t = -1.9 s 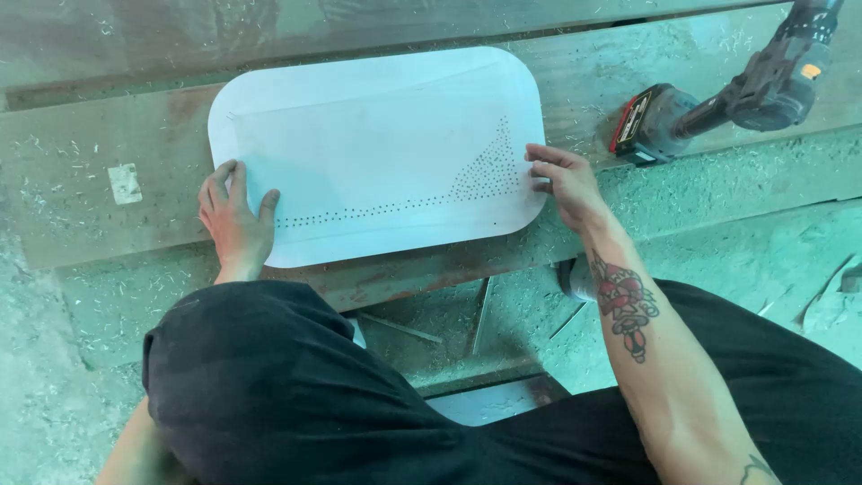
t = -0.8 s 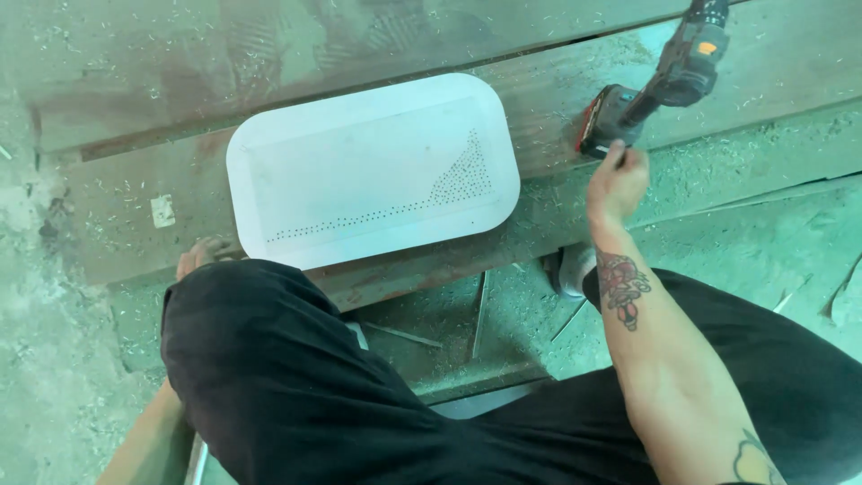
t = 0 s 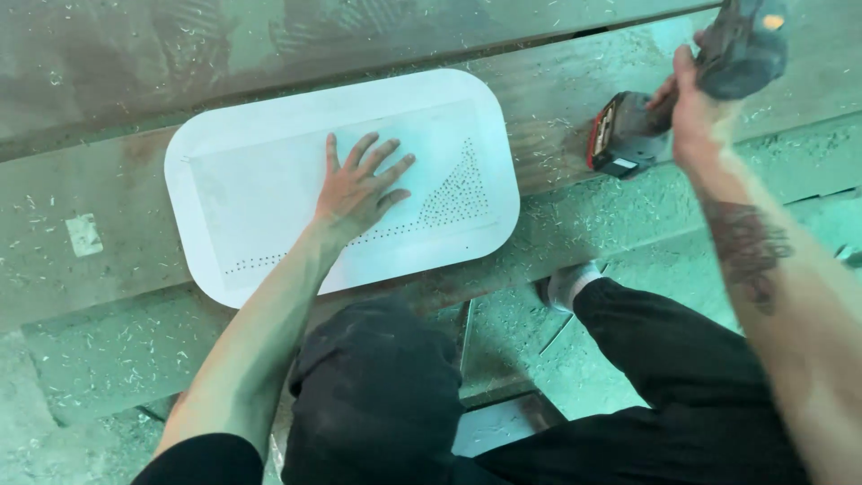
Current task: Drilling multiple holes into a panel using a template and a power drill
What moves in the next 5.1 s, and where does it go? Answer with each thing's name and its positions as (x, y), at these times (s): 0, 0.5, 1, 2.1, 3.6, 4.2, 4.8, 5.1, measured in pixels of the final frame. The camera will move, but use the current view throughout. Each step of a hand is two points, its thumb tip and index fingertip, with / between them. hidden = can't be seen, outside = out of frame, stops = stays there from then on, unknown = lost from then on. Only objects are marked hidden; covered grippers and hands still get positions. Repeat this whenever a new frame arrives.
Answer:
dark gray cordless power drill: (700, 78) (536, 134) (492, 171) (497, 181) (472, 176) (480, 179) (513, 187) (530, 189)
left hand: (407, 196)/(412, 156) (415, 199)/(417, 158) (420, 194)/(423, 159) (431, 207)/(432, 161) (433, 207)/(436, 161) stops
right hand: (682, 54)/(697, 36) (541, 178)/(548, 177) (498, 219)/(519, 219) (532, 194)/(535, 186) (514, 214)/(512, 181) (521, 211)/(510, 184) (566, 184)/(563, 168) (575, 199)/(574, 188)

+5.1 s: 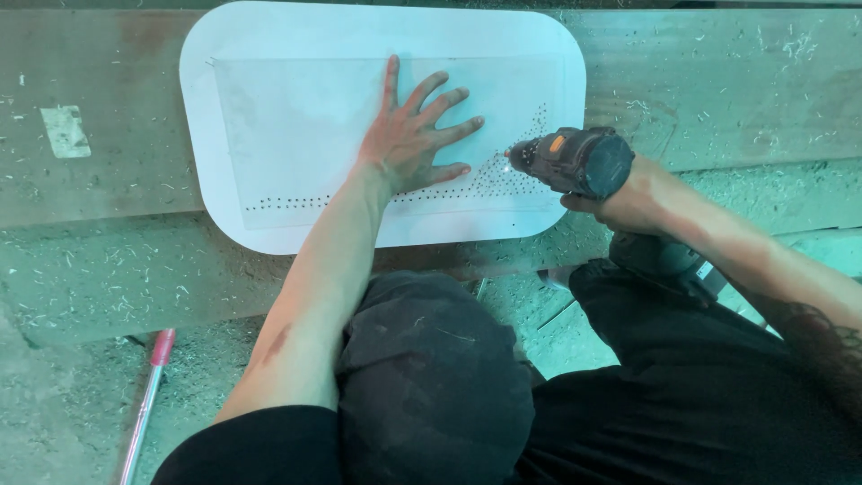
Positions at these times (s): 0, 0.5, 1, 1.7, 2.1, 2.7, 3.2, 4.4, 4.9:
dark gray cordless power drill: (602, 179) (593, 188) (648, 185) (621, 196) (605, 189) (607, 189) (601, 183) stops
left hand: (469, 170)/(480, 117) (486, 179)/(494, 124) (487, 179)/(489, 131) (485, 171)/(464, 153) (495, 183)/(496, 133) (495, 178)/(496, 134) stops
right hand: (610, 185)/(609, 173) (566, 192)/(572, 186) (599, 198)/(613, 210) (572, 216)/(582, 217) (562, 209)/(571, 214) (566, 215)/(575, 213) (569, 209)/(557, 175) (567, 211)/(565, 181) (567, 212)/(567, 182)

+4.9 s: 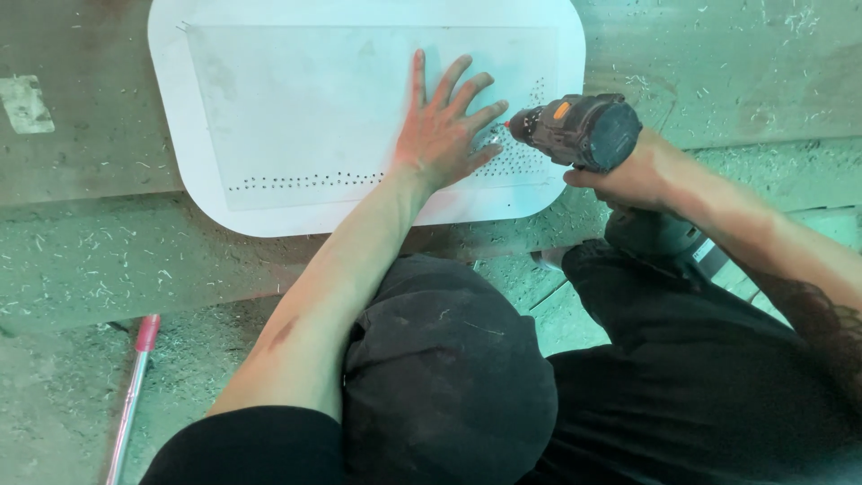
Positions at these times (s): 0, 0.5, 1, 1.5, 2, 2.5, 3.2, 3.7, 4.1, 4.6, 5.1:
dark gray cordless power drill: (606, 151) (603, 159) (602, 152) (641, 152) (610, 142) (611, 148) (593, 138) (609, 134) stops
right hand: (573, 182)/(572, 152) (570, 180)/(563, 154) (562, 176)/(566, 164) (590, 174)/(604, 182) (566, 168)/(576, 172) (566, 173)/(564, 160) (570, 172)/(562, 141) (578, 167)/(564, 137) (582, 167)/(572, 145) (580, 171)/(569, 129) (578, 169)/(569, 132)

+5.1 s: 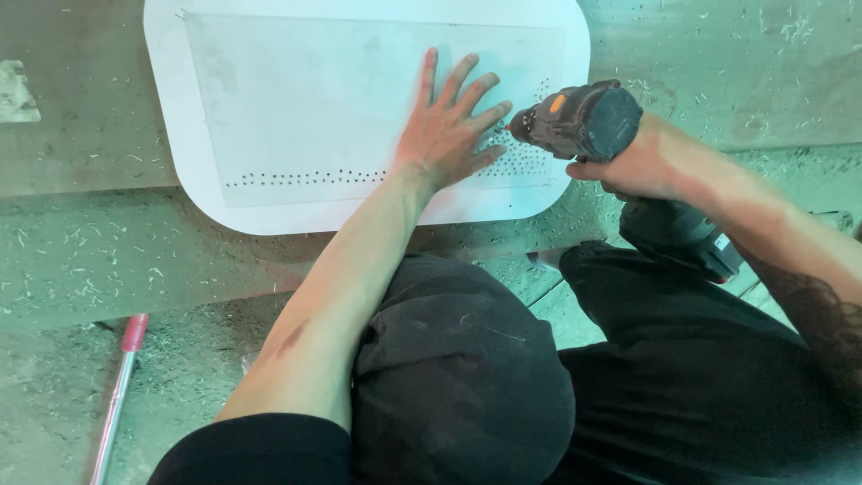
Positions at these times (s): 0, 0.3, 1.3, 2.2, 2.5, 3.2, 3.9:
dark gray cordless power drill: (609, 143) (609, 144) (642, 151) (625, 153) (623, 151) (624, 155) (615, 142)
right hand: (577, 173)/(568, 134) (575, 173)/(567, 143) (597, 175)/(601, 162) (581, 178)/(584, 167) (581, 179)/(573, 146) (585, 180)/(580, 155) (587, 172)/(571, 127)

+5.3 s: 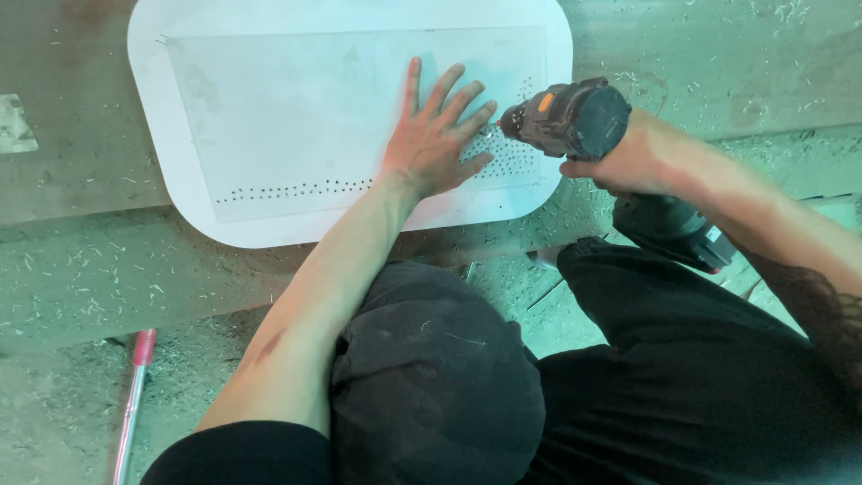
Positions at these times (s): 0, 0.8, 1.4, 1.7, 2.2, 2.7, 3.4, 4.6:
dark gray cordless power drill: (598, 140) (599, 146) (647, 145) (617, 146) (611, 148) (605, 138) (604, 136) (606, 145)
right hand: (572, 171)/(557, 131) (562, 174)/(558, 136) (594, 162)/(615, 174) (568, 168)/(594, 181) (566, 168)/(592, 185) (573, 169)/(559, 123) (570, 168)/(563, 145) (569, 172)/(569, 143)

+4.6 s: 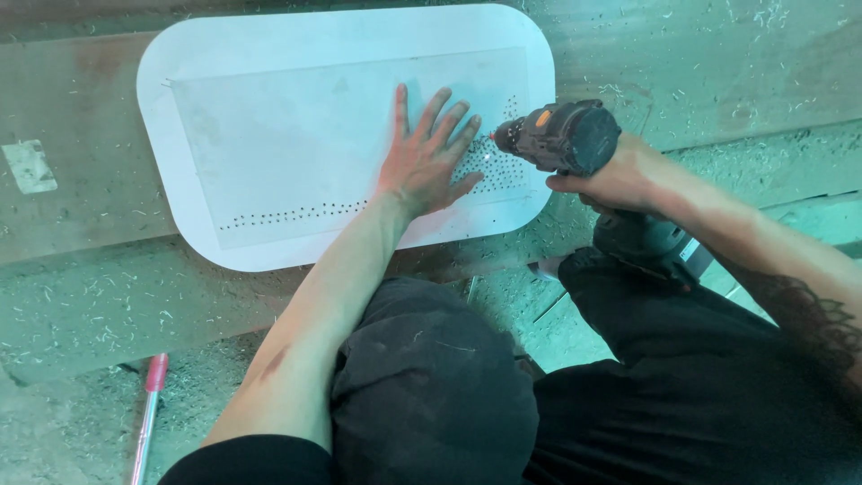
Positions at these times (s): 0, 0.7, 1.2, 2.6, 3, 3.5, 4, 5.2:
dark gray cordless power drill: (589, 158) (619, 155) (589, 162) stops
right hand: (555, 185)/(554, 157) (575, 176)/(597, 185) (554, 187)/(550, 163) (554, 188)/(560, 184) (546, 188)/(566, 192) (547, 187)/(561, 187) (556, 188)/(549, 147) (562, 194)/(564, 166)

